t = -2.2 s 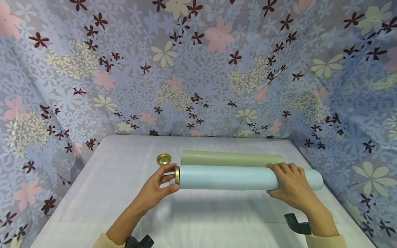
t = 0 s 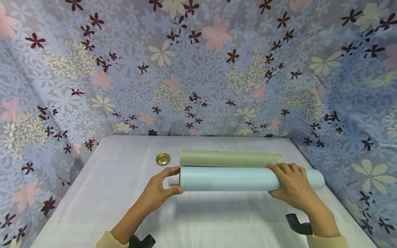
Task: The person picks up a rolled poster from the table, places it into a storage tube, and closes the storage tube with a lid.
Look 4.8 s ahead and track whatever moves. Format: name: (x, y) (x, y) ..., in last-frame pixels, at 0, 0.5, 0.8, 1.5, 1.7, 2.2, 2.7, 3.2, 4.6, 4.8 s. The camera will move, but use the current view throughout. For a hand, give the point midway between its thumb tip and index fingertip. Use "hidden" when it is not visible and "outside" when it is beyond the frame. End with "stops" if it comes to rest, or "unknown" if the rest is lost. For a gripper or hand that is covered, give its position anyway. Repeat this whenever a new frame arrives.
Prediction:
light blue storage tube: (251, 179) (252, 178) (252, 178) (254, 182) (256, 184) (263, 194) (265, 205) (264, 212) stops
left hand: (188, 177) (186, 177) (185, 176) (199, 182) (205, 186) (212, 194) (214, 202) (215, 209) stops
right hand: (272, 178) (274, 178) (275, 179) (276, 182) (278, 184) (283, 194) (284, 204) (283, 211) (280, 214) (280, 213)

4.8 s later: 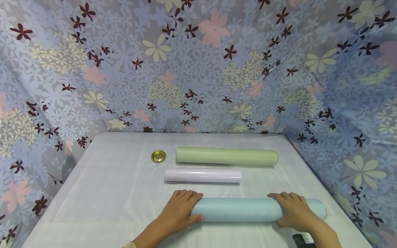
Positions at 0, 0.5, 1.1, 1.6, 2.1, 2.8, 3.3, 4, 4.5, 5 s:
left hand: (209, 205) (208, 200) (204, 187) (197, 178) (193, 169) (194, 168) (192, 172) (195, 174) (196, 175) (198, 176)
right hand: (275, 209) (275, 208) (272, 198) (269, 178) (262, 160) (256, 151) (251, 154) (247, 156) stops

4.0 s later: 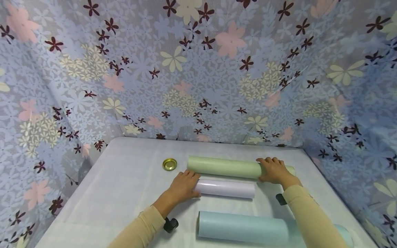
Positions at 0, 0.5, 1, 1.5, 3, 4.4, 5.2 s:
white rolled poster: (215, 187) (216, 187) (216, 188) (216, 188) (206, 186) (195, 179) (186, 175)
light green storage tube: (241, 169) (241, 169) (241, 168) (241, 168) (244, 170) (250, 165) (256, 163)
left hand: (206, 184) (207, 186) (209, 186) (208, 187) (198, 185) (188, 178) (179, 173)
right hand: (261, 169) (262, 171) (262, 171) (262, 171) (267, 171) (274, 166) (280, 165)

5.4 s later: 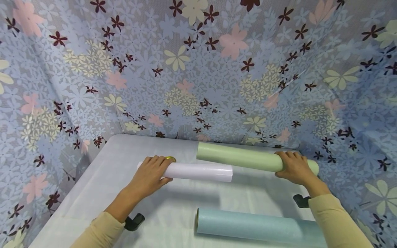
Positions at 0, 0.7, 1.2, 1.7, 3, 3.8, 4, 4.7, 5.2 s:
white rolled poster: (185, 171) (175, 167) (168, 163) (159, 160) (152, 153) (156, 153) (156, 153) (161, 154) (167, 154)
light green storage tube: (257, 160) (262, 158) (266, 157) (269, 157) (269, 159) (268, 159) (267, 159) (267, 160) (264, 159)
left hand: (179, 170) (168, 165) (161, 163) (153, 160) (147, 154) (150, 154) (151, 154) (155, 154) (161, 154)
right hand: (279, 163) (284, 161) (287, 160) (291, 161) (293, 162) (292, 162) (293, 162) (293, 163) (289, 162)

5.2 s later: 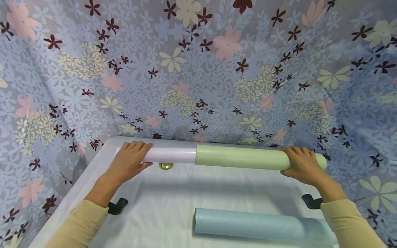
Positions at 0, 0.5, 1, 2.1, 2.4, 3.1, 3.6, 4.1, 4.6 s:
white rolled poster: (164, 154) (173, 154) (184, 155) (186, 156) (186, 156) (182, 159) (179, 158) stops
left hand: (158, 155) (166, 155) (176, 155) (192, 157) (194, 158) (186, 158) (170, 156) (165, 157) (166, 156)

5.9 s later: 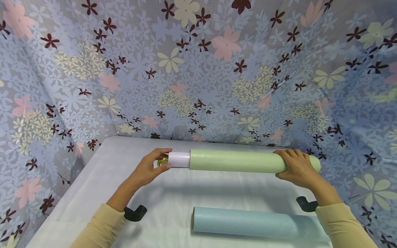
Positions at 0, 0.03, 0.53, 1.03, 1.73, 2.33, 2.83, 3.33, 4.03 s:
left hand: (177, 158) (177, 158) (185, 159) (191, 159) (194, 161) (184, 155) (176, 156) (173, 158) (173, 161)

